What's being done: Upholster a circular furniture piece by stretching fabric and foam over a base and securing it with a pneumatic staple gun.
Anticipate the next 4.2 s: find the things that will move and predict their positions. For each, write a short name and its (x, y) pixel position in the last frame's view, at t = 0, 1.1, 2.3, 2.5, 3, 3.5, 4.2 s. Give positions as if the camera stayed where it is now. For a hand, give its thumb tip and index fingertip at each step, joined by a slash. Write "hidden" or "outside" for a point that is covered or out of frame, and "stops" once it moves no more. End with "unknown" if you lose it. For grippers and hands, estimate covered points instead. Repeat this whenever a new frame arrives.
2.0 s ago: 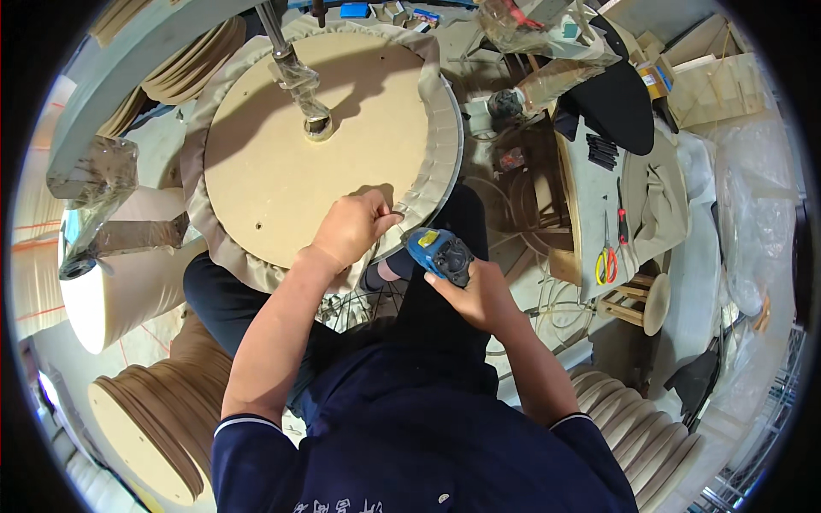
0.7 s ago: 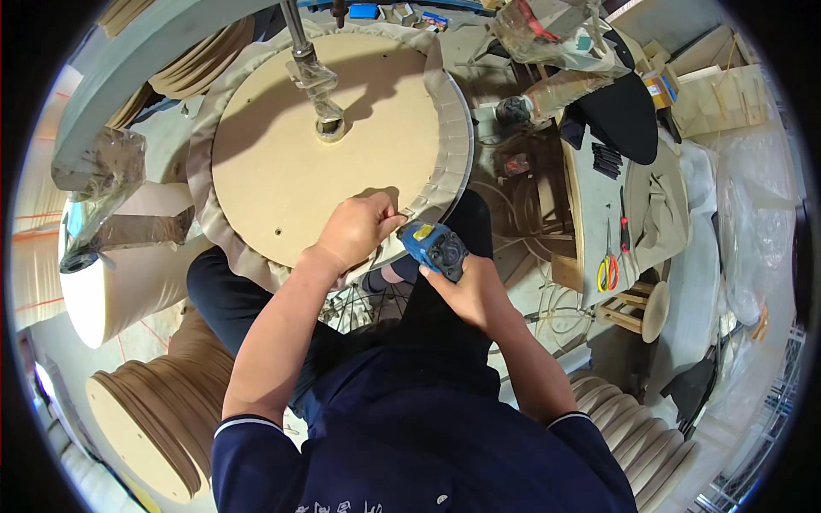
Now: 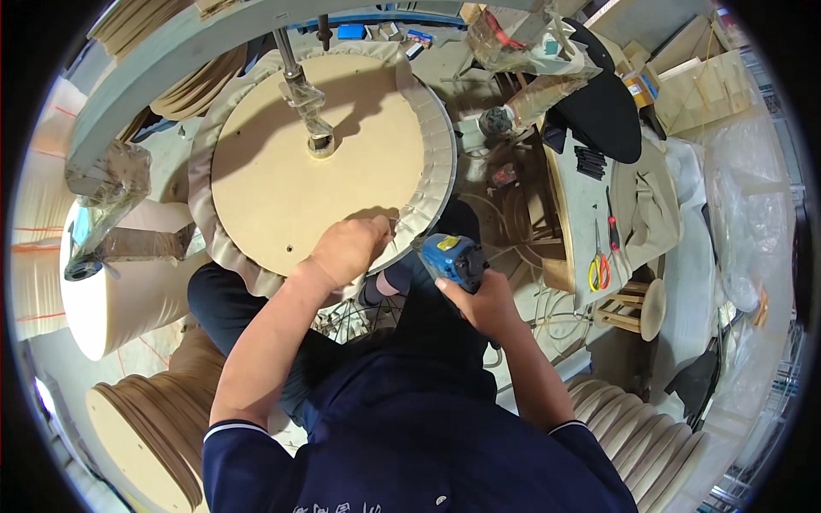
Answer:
blue pneumatic staple gun: (453, 260) (478, 255) (473, 258) (475, 258) (492, 266) (482, 249) (475, 245)
left hand: (388, 241)/(384, 235) (343, 288)/(350, 290) (367, 249)/(360, 251) (379, 242)/(371, 244) (314, 214)/(306, 210) (288, 269)/(290, 260) (96, 215)/(84, 185)
right hand: (442, 283)/(451, 282) (463, 274)/(471, 284) (460, 279)/(467, 284) (463, 279)/(473, 288) (479, 284)/(483, 291) (468, 268)/(475, 278) (463, 265)/(469, 273)

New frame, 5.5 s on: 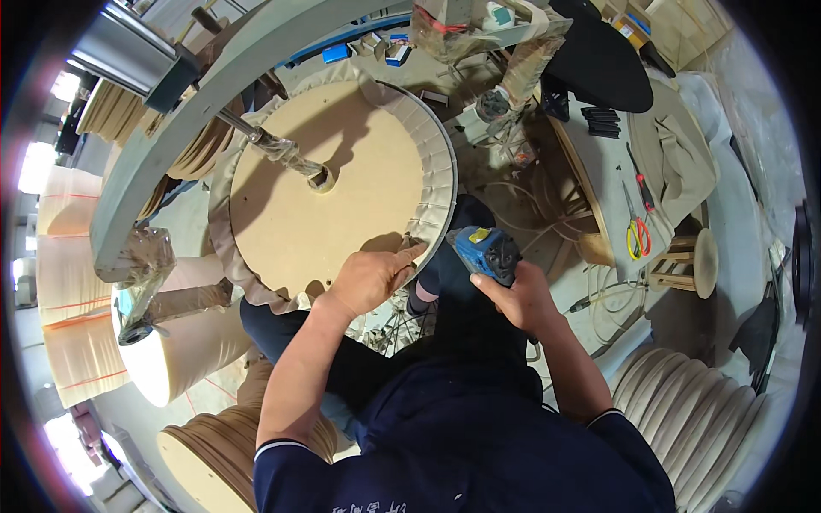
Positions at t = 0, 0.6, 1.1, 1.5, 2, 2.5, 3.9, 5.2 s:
blue pneumatic staple gun: (486, 254) (456, 275) (437, 259) (477, 257) (451, 274) (482, 264) (515, 261) (582, 201)
left hand: (413, 274)/(424, 240) (403, 250)/(393, 250) (407, 239)/(395, 241) (400, 275)/(411, 249) (401, 255)/(390, 254) (405, 260)/(399, 250) (399, 266)/(400, 260) (543, 252)/(543, 219)
right hand: (478, 278)/(485, 274) (449, 302)/(456, 281) (434, 283)/(445, 267) (468, 283)/(481, 289) (443, 298)/(457, 288) (474, 290)/(483, 287) (509, 287)/(511, 277) (594, 222)/(582, 211)

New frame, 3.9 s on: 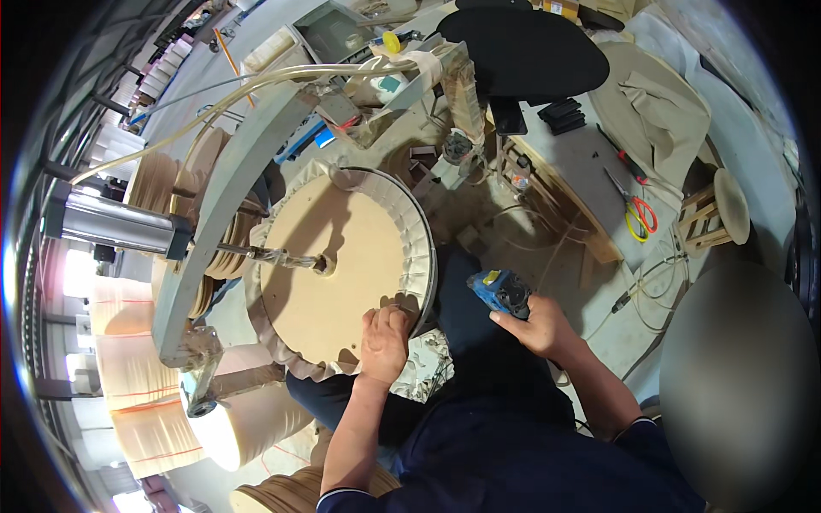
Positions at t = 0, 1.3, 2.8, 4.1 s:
blue pneumatic staple gun: (502, 292) (541, 214) (512, 206) (533, 222)
left hand: (406, 323)/(404, 318) (524, 275)/(515, 244) (498, 310)/(496, 314) (523, 323)/(514, 326)
right hand: (498, 318)/(504, 307) (544, 235)/(533, 228) (555, 145)/(551, 139) (609, 162)/(601, 156)

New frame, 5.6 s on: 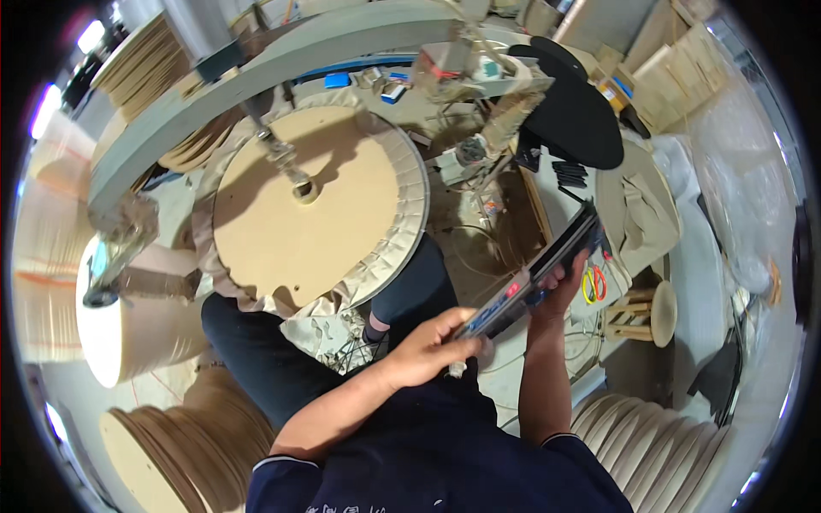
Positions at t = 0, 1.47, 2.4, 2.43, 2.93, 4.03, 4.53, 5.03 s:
blue pneumatic staple gun: (549, 267) (524, 217) (462, 284) (463, 283) (472, 286) (469, 289) (433, 293) (411, 280)
left hand: (480, 343)/(489, 320) (200, 255)/(202, 242) (268, 279)/(267, 283) (281, 279)/(280, 282) (327, 279)/(331, 276) (383, 284)/(388, 247) (377, 269)/(374, 267) (379, 258)/(368, 259)
right hand: (589, 251)/(561, 252) (509, 246)/(513, 243) (454, 307)/(461, 315) (454, 306)/(461, 314) (458, 308)/(464, 312) (455, 311)/(464, 321) (427, 319)/(433, 302) (406, 301)/(417, 289)

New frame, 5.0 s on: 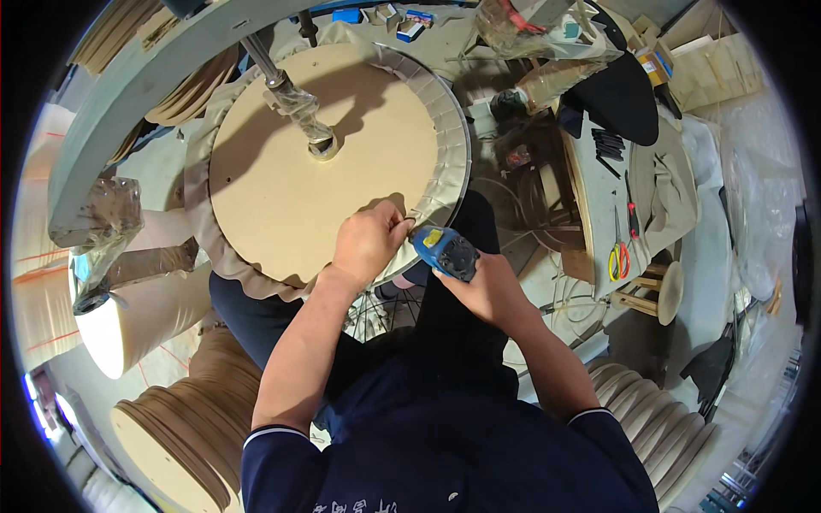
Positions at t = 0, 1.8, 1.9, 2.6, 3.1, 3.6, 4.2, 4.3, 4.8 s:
blue pneumatic staple gun: (445, 251) (458, 270) (456, 269) (483, 248) (452, 262) (478, 240) (454, 263) (451, 258) (486, 249)
left hand: (408, 223)/(395, 223) (405, 240)/(396, 236) (405, 236)/(392, 234) (417, 251)/(419, 226) (408, 231)/(392, 231) (427, 232)/(421, 208) (412, 231)/(395, 231) (415, 227)/(398, 227) (412, 249)/(418, 229)
right hand: (441, 276)/(450, 261) (455, 296)/(461, 280) (453, 297)/(459, 280) (470, 275)/(472, 266) (445, 289)/(453, 272) (466, 265)/(472, 262) (447, 288)/(456, 272) (444, 283)/(452, 266) (472, 279)/(479, 280)

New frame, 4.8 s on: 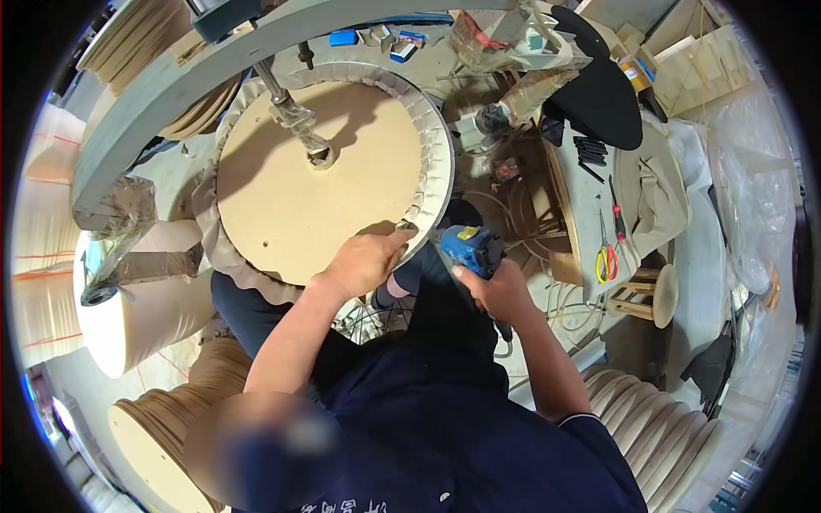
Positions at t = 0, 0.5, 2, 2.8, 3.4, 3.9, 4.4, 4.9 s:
blue pneumatic staple gun: (471, 250) (440, 261) (460, 238) (430, 252) (454, 261) (427, 251) (455, 257) (429, 260)
left hand: (402, 252)/(407, 234) (404, 233)/(389, 234) (407, 226)/(401, 207) (403, 223)/(387, 225) (396, 248)/(398, 236) (400, 228)/(386, 228) (393, 250)/(398, 236) (393, 235)/(379, 234)
right hand: (458, 278)/(466, 280) (432, 284)/(441, 270) (448, 264)/(458, 262) (423, 275)/(431, 259) (444, 282)/(451, 284) (422, 275)/(431, 264) (445, 274)/(460, 288) (422, 283)/(431, 271)

